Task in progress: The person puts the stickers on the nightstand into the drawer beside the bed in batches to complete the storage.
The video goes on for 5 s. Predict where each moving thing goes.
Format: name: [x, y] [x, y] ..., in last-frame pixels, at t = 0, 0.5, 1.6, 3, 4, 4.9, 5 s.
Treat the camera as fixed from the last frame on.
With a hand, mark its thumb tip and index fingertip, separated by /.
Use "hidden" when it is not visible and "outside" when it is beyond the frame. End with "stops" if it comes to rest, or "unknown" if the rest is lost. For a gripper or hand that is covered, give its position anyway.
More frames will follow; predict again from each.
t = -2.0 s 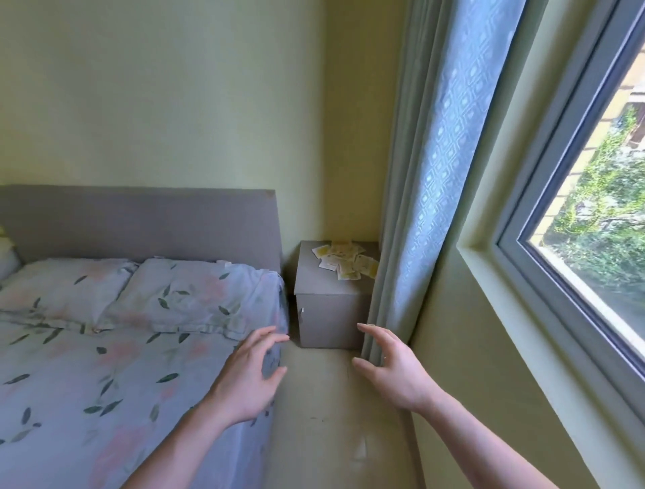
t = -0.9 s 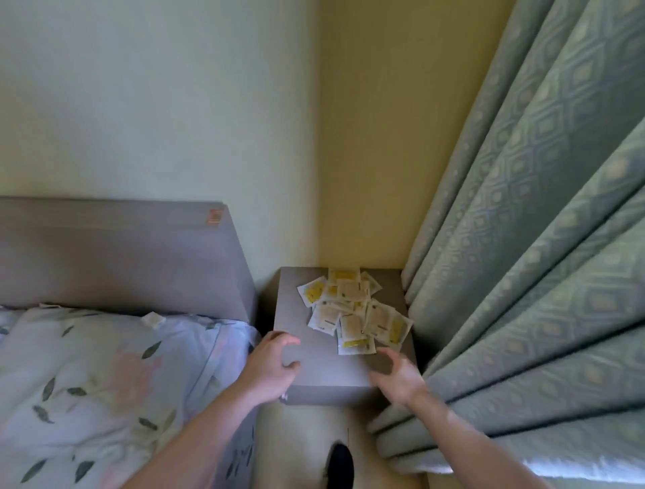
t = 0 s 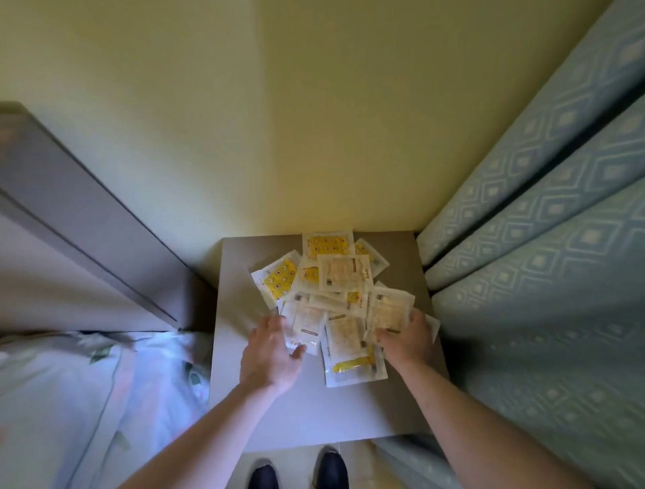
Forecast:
first bunch of white sticker packets: [393, 315] [415, 331] [417, 338] [376, 397] outside hidden hidden
second bunch of white sticker packets: [304, 324] [306, 325] [353, 349] [247, 477] hidden hidden hidden
left hand: [304, 341]/[288, 323] [300, 333]/[290, 340] [339, 336]/[335, 340] [228, 477]/[217, 462] unknown
right hand: [374, 331]/[395, 318] [406, 342]/[416, 339] [403, 354]/[424, 340] [376, 453]/[373, 421] unknown

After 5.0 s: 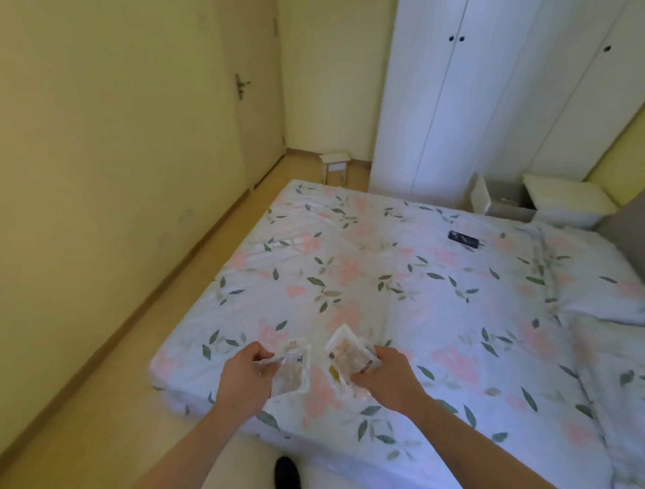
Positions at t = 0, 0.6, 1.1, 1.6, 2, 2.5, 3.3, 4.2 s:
first bunch of white sticker packets: [350, 361] [153, 258] [95, 219] [136, 179] [173, 143] [225, 113] [287, 81] [364, 84]
second bunch of white sticker packets: [289, 369] [83, 260] [9, 205] [66, 143] [125, 118] [198, 90] [267, 64] [354, 64]
left hand: [271, 362]/[267, 367] [84, 277]/[79, 278] [24, 221]/[16, 221] [80, 158]/[75, 156] [136, 129]/[133, 127] [207, 99]/[205, 100] [272, 73]/[272, 72] [360, 74]/[359, 73]
right hand: [354, 379]/[355, 373] [164, 268]/[165, 262] [93, 225]/[102, 222] [130, 183]/[140, 182] [168, 145]/[177, 145] [222, 116]/[224, 115] [285, 82]/[288, 81] [360, 84]/[364, 86]

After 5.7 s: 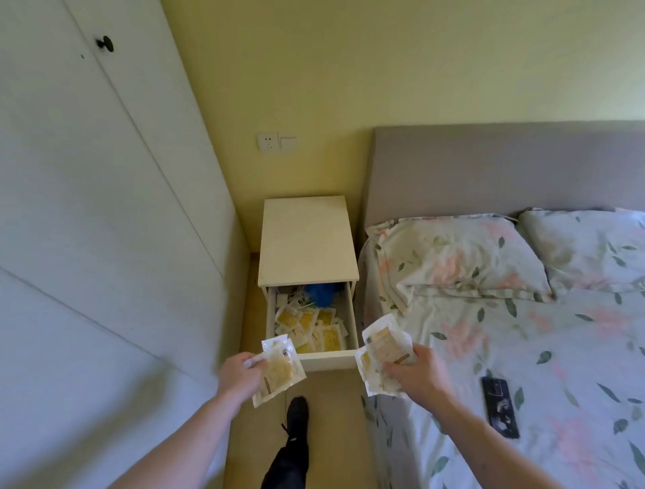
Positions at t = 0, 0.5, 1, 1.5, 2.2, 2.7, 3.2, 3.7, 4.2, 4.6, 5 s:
first bunch of white sticker packets: [385, 354] [349, 286] [342, 302] [339, 308] [336, 312] [326, 310] [323, 300] hidden hidden hidden hidden
second bunch of white sticker packets: [278, 369] [300, 308] [297, 320] [293, 320] [293, 320] [293, 320] [293, 320] hidden hidden hidden hidden
left hand: [265, 361]/[267, 367] [292, 300]/[292, 300] [291, 315]/[294, 316] [287, 323]/[284, 317] [278, 330]/[280, 325] [278, 329]/[281, 325] [289, 315]/[294, 311] [423, 397]/[436, 376] outside unknown
right hand: [388, 371]/[388, 359] [351, 298]/[352, 293] [345, 310]/[348, 308] [341, 312]/[344, 313] [337, 316]/[339, 321] [323, 314]/[327, 315] [333, 311]/[336, 306] [484, 456]/[512, 436] unknown

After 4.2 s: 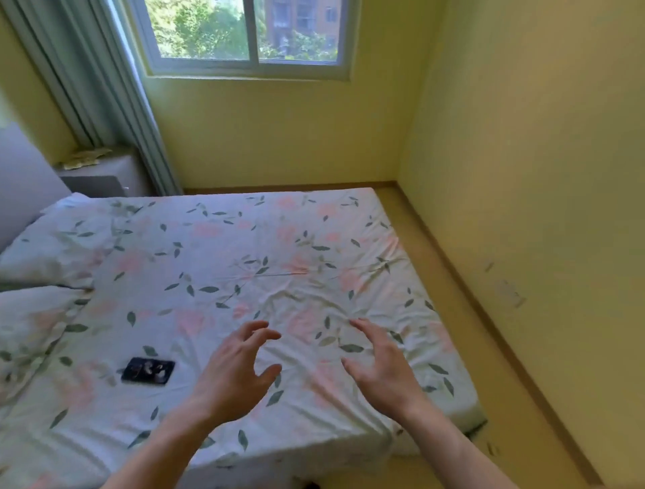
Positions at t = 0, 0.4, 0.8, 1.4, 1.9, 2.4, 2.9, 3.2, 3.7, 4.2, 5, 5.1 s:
left hand: [280, 365]/[278, 336] [436, 288]/[433, 267] [544, 254]/[542, 235] [551, 207]/[541, 192] [492, 148]/[486, 136] [444, 113]/[438, 105] [391, 104]/[381, 97] [376, 88]/[367, 81] [345, 81]/[336, 77] [314, 86]/[304, 83] [216, 74]/[207, 70] [204, 74]/[195, 70]
right hand: [340, 357]/[345, 320] [494, 290]/[497, 267] [597, 260]/[598, 240] [590, 196]/[581, 179] [517, 141]/[511, 129] [461, 107]/[455, 99] [405, 89]/[398, 81] [389, 78]/[383, 71] [352, 71]/[345, 66] [310, 74]/[301, 70] [217, 71]/[208, 68] [203, 71]/[193, 69]

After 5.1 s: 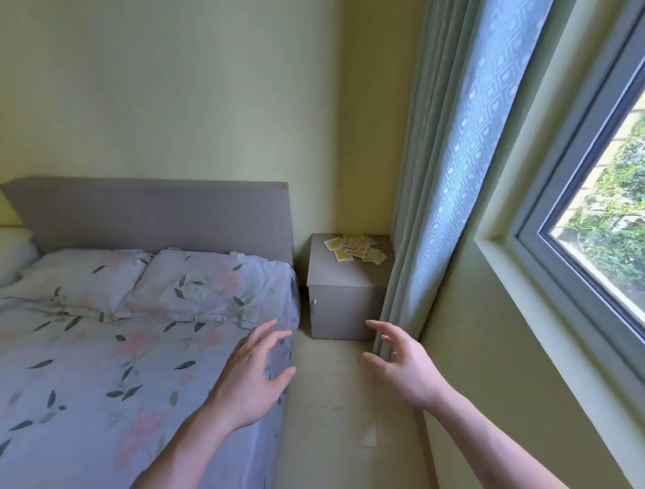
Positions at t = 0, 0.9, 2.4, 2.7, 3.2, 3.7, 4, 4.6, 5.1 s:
bunch of yellow and white sticker packets: [358, 247] [358, 247] [351, 242] [361, 239] [362, 242] [368, 247] [375, 253] stops
left hand: [294, 365]/[294, 333] [317, 219]/[317, 210] [333, 241]/[334, 238] [337, 241]/[332, 234] [333, 238]/[328, 238] [340, 248]/[335, 247] [338, 249]/[335, 248] [329, 243]/[328, 242] [327, 244]/[325, 244]
right hand: [365, 355]/[367, 323] [355, 226]/[357, 218] [357, 243]/[353, 241] [360, 239]/[360, 238] [358, 241]/[360, 242] [364, 245]/[366, 250] [375, 251]/[377, 252] stops

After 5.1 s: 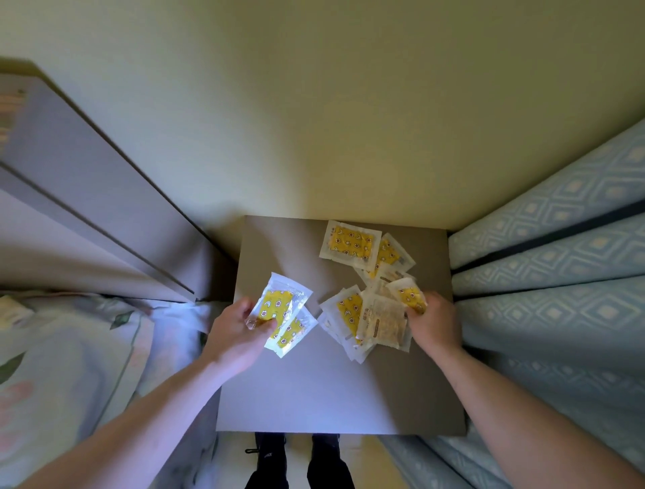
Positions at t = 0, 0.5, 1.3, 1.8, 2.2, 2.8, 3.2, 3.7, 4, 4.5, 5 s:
small bunch of yellow sticker packets: [282, 314] [276, 324] [273, 336] [260, 346] [184, 452] hidden hidden hidden hidden hidden hidden
bunch of yellow and white sticker packets: [397, 305] [387, 303] [377, 324] [384, 336] [414, 415] outside hidden hidden hidden hidden hidden
left hand: [273, 321]/[268, 318] [269, 331]/[265, 323] [265, 344]/[260, 339] [254, 351]/[249, 347] [178, 461]/[162, 461] unknown
right hand: [407, 307]/[410, 307] [394, 302]/[397, 290] [376, 328]/[384, 319] [393, 337]/[399, 341] [409, 421]/[431, 444] outside unknown

